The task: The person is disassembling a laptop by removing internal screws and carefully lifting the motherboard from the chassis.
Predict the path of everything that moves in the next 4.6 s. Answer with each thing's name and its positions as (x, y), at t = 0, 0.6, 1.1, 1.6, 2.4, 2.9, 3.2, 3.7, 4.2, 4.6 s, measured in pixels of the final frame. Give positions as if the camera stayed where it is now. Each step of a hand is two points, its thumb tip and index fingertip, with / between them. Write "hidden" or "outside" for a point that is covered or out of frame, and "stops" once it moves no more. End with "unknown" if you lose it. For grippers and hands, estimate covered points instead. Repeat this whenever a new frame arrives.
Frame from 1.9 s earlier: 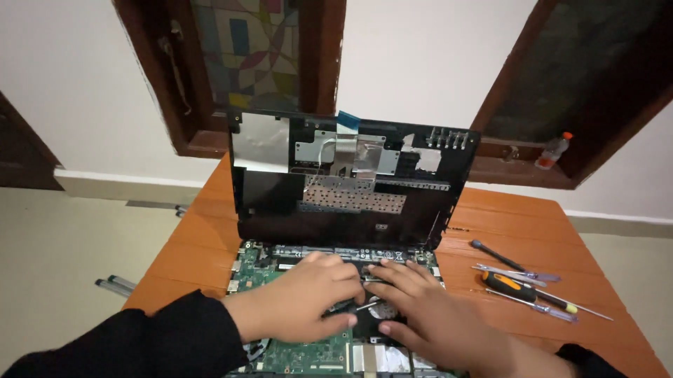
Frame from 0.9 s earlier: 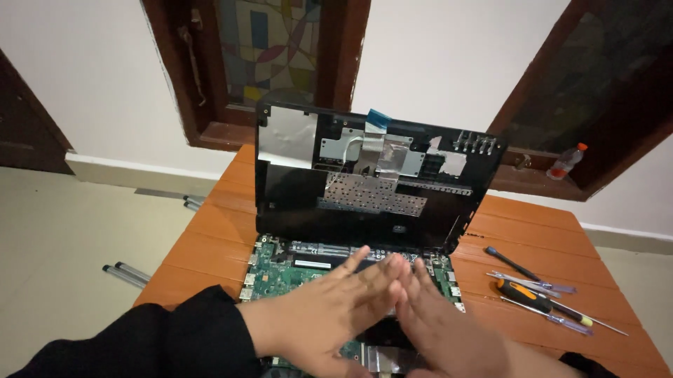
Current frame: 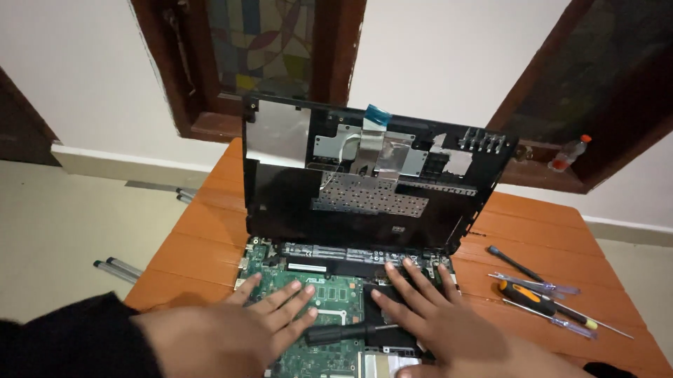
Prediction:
black-handled screwdriver: (345, 333) (345, 333) (345, 333) (356, 325) (428, 302) (420, 254) (429, 251) (429, 251) (412, 238) (405, 235)
left hand: outside/(313, 317) outside/(313, 316) outside/(321, 317) (337, 334)/(333, 306) (331, 280)/(343, 284) (340, 280)/(341, 283) stops
right hand: (392, 375)/(372, 293) outside/(374, 291) outside/(375, 309) (386, 351)/(384, 310) (406, 298)/(399, 286) (385, 243)/(390, 271) (393, 235)/(394, 266) (395, 235)/(395, 267) (418, 241)/(391, 223) (398, 242)/(398, 218)

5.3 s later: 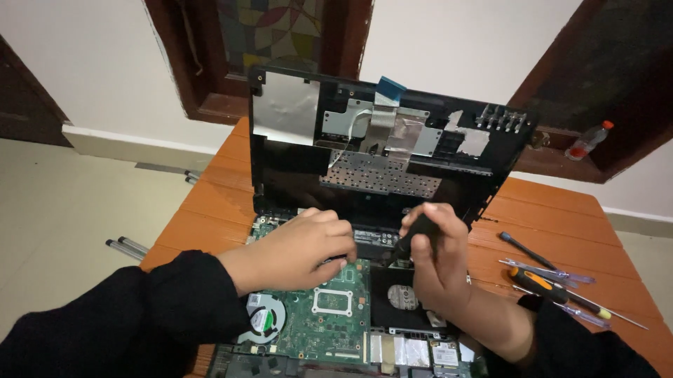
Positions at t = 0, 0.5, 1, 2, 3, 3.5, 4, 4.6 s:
black-handled screwdriver: (411, 237) (411, 240) (405, 245) (400, 254) (402, 251) (404, 243) (399, 245) (394, 243)
right hand: (423, 239)/(425, 207) (431, 248)/(421, 214) (409, 249)/(402, 223) (406, 254)/(401, 234) (404, 261)/(420, 216) (400, 252)/(424, 217) (402, 253)/(417, 219) (419, 252)/(414, 215)

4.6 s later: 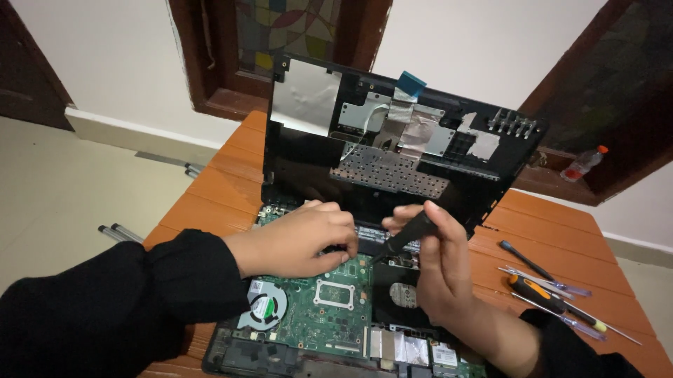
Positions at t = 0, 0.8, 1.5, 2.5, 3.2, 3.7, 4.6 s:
black-handled screwdriver: (407, 234) (417, 233) (418, 232) (420, 235) (421, 237) (417, 240) (422, 250)
left hand: (346, 257)/(348, 260) (346, 258)/(348, 261) (346, 258)/(349, 262) (309, 176)/(325, 144) (312, 179)/(319, 137) (313, 180)/(317, 143) (330, 225)/(327, 222)
right hand: (430, 245)/(429, 207) (390, 242)/(391, 237) (381, 235)/(392, 252) (383, 237)/(387, 255) (383, 238)/(385, 254) (375, 247)/(378, 242) (377, 251)/(384, 236)

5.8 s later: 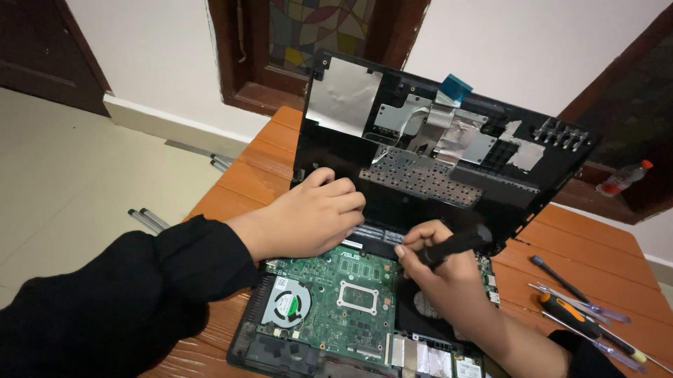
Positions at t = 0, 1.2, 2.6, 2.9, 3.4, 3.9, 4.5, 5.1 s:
black-handled screwdriver: (444, 249) (422, 218) (424, 219) (448, 243) (425, 275) (422, 277) (427, 306) (439, 289)
left hand: (354, 227)/(352, 223) (410, 234)/(437, 194) (356, 282)/(369, 247) (351, 287)/(369, 249) (352, 276)/(367, 248) stops
right hand: (397, 250)/(404, 246) (405, 246)/(404, 237) (436, 230)/(413, 226) (426, 259)/(413, 247) (411, 292)/(401, 283) (408, 304)/(445, 238) (446, 317)/(444, 295) (454, 269)/(442, 305)

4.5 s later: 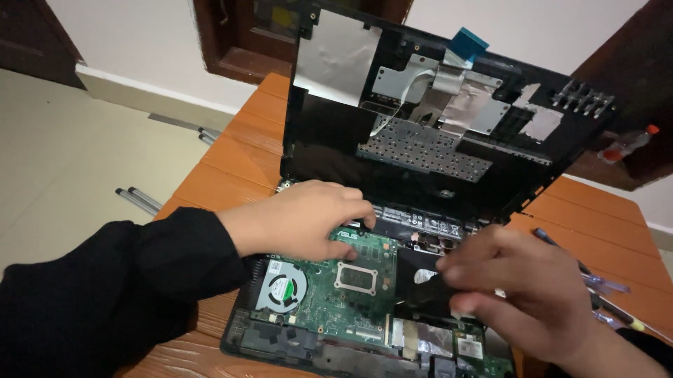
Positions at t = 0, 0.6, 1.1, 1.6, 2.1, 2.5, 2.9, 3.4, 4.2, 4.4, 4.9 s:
black-handled screwdriver: (433, 291) (449, 277) (450, 262) (426, 291) (431, 300) (433, 293) (424, 317) (433, 328) (421, 314) (430, 311) (429, 329)
right hand: (454, 302)/(452, 279) (469, 258)/(450, 291) (427, 285)/(441, 257) (397, 318)/(412, 283) (407, 331)/(429, 289) (403, 311)/(416, 283) (391, 321)/(411, 312) (450, 339)/(413, 337) (412, 325)/(387, 308) (402, 347)/(414, 302) (424, 352)/(429, 343)

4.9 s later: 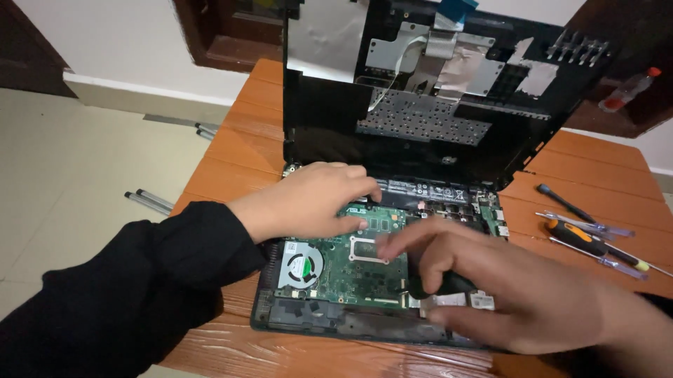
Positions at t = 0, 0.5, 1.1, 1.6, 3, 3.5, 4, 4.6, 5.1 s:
black-handled screwdriver: (440, 286) (432, 274) (423, 272) (425, 270) (439, 272) (454, 274) (458, 274) (445, 299) (457, 318)
right hand: (437, 307)/(440, 299) (436, 290)/(423, 271) (416, 281)/(420, 262) (418, 280)/(422, 261) (445, 278)/(454, 261) (457, 282)/(448, 261) (466, 281)/(458, 266) (440, 313)/(454, 301) (461, 334)/(450, 328)

